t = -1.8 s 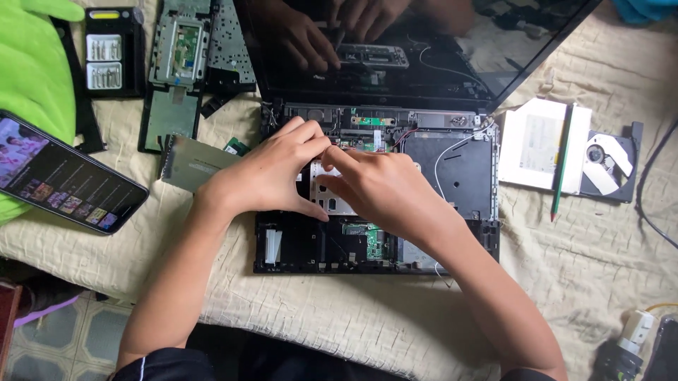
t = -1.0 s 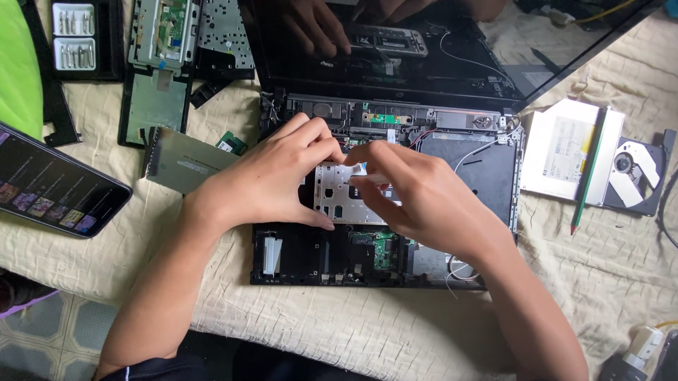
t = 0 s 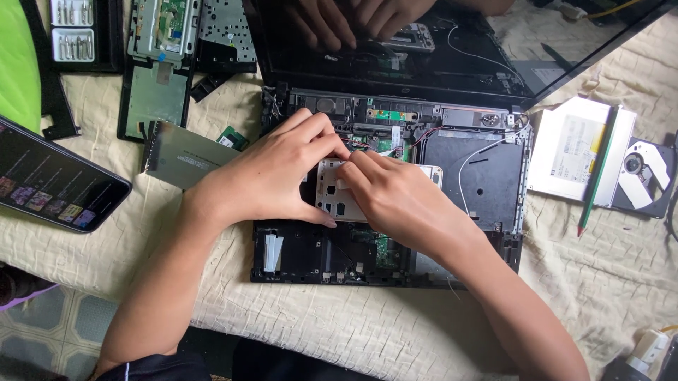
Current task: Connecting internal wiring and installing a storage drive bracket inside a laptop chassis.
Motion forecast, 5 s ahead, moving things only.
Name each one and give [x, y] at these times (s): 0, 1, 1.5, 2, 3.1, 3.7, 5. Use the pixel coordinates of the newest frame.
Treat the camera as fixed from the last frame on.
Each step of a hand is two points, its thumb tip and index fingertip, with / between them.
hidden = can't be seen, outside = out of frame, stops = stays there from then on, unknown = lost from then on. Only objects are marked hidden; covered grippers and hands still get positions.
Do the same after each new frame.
small white screwdriver: [416, 143] [526, 98] [522, 103] [544, 100] [356, 136] [353, 140] hidden
left hand: [336, 228]/[344, 158] [331, 229]/[346, 160] [331, 229]/[347, 159] [330, 230]/[344, 162] [329, 230]/[345, 142] stops
right hand: [353, 179]/[351, 180] [517, 109]/[522, 110] [511, 113]/[525, 119] [518, 93]/[524, 90] [336, 149]/[340, 140] [326, 155]/[339, 147] [333, 140]/[360, 150]

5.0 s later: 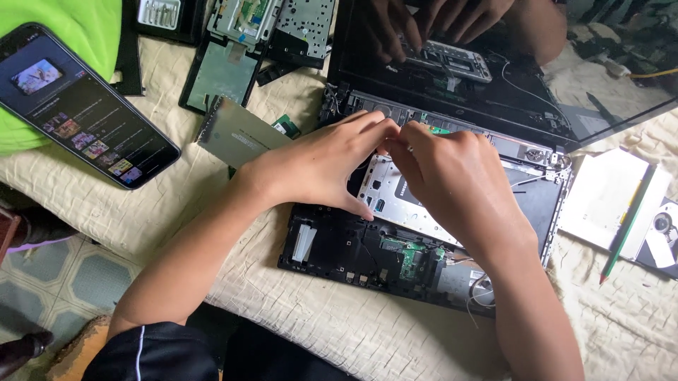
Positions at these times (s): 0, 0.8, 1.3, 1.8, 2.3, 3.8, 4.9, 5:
left hand: [369, 224]/[396, 146] [373, 224]/[387, 148] [373, 225]/[399, 135] [371, 224]/[395, 147] [374, 223]/[384, 160] [375, 223]/[398, 131] [372, 223]/[391, 151] [372, 223]/[384, 156]
right hand: [391, 144]/[414, 159] [392, 144]/[398, 140] [384, 159]/[393, 133] [405, 165]/[398, 140] [406, 155]/[405, 147] [400, 157]/[397, 144] [396, 157]/[407, 146] [399, 158]/[402, 141]

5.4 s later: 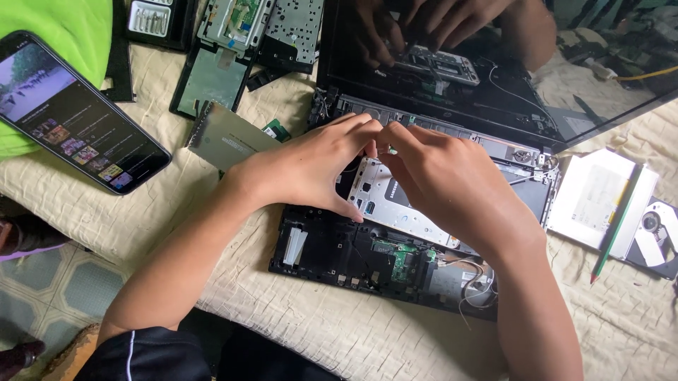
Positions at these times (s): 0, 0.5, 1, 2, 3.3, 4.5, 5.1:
small white screwdriver: hidden [410, 157] [408, 159] hidden hidden hidden [552, 142]
left hand: [363, 226]/[374, 159] [359, 226]/[377, 161] [362, 227]/[377, 159] [361, 224]/[375, 152] [362, 223]/[381, 147] stops
right hand: [384, 162]/[382, 145] [381, 173]/[392, 168] [403, 162]/[403, 155] [402, 158]/[392, 152] [390, 152]/[389, 152] [436, 156]/[412, 152] [561, 160]/[549, 162]

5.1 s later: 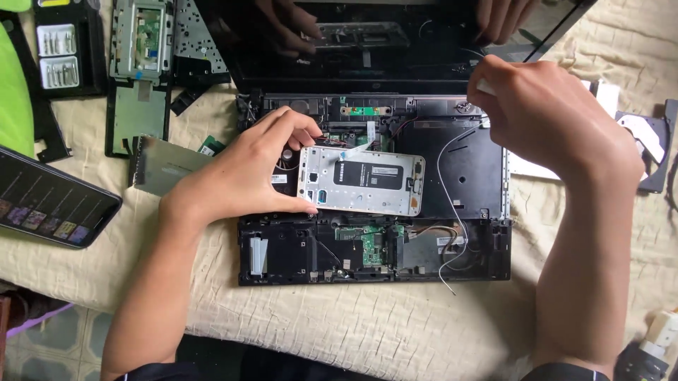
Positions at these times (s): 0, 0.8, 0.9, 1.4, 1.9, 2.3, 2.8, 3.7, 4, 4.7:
small white screwdriver: [486, 88] [479, 89] [482, 85] [386, 162] hidden hidden hidden hidden hidden hidden
left hand: [313, 214]/[316, 142] [316, 215]/[316, 144] [315, 215]/[315, 144] [322, 218]/[314, 148] [317, 217]/[314, 148] [316, 212]/[312, 150] [315, 215]/[312, 149] [310, 203]/[309, 150] [303, 199]/[308, 151] [314, 205]/[309, 151]
right hand: [499, 104]/[490, 109] [493, 105]/[486, 100] [487, 95]/[483, 92] [363, 182]/[380, 176] [305, 206]/[323, 207] [303, 209]/[319, 207] [306, 207]/[323, 209] [318, 208]/[293, 195] [311, 213]/[287, 195] [302, 212]/[296, 205]

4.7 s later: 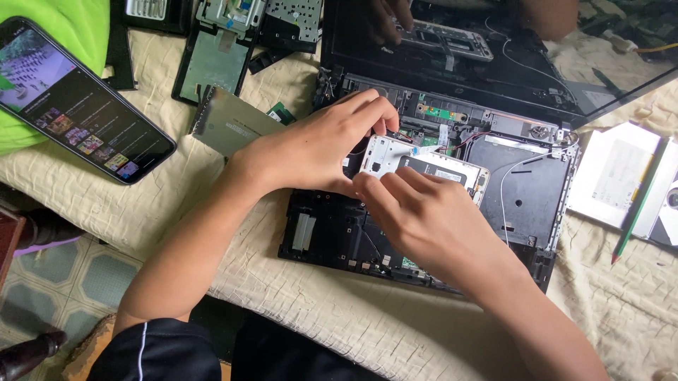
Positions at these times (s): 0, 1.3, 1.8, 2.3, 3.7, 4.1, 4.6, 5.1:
left hand: [377, 191]/[388, 137] [374, 203]/[389, 138] [384, 203]/[390, 137] [382, 209]/[390, 138] [368, 210]/[390, 142] [374, 201]/[390, 142] [369, 201]/[388, 143] [371, 207]/[390, 144]
right hand: [369, 196]/[367, 187] [365, 205]/[383, 199] [367, 202]/[372, 179] [385, 195]/[377, 187] [391, 200]/[375, 189] [391, 195]/[380, 191] [413, 191]/[388, 192] [389, 195]/[375, 187]

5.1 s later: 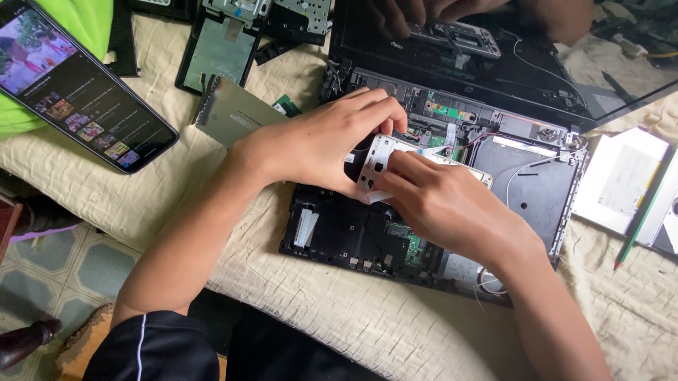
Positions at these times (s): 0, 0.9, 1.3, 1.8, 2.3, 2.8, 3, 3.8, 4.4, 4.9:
small white screwdriver: [378, 196] [388, 187] [580, 128] [628, 120] [576, 116] [575, 121] [584, 122] [597, 134] [510, 161] [449, 129]
left hand: [373, 203]/[396, 140] [372, 208]/[394, 140] [368, 208]/[394, 141] [368, 207]/[397, 139] [371, 206]/[396, 139] [370, 207]/[396, 138] [370, 206]/[396, 138] [357, 207]/[395, 144] stops
right hand: [392, 191]/[379, 183] [430, 183]/[396, 176] [564, 123]/[575, 127] [607, 126]/[604, 124] [568, 128]/[582, 130] [569, 131]/[579, 129] [571, 128]/[581, 125] [542, 117]/[568, 130] [462, 159]/[488, 156] [417, 127]/[428, 110]

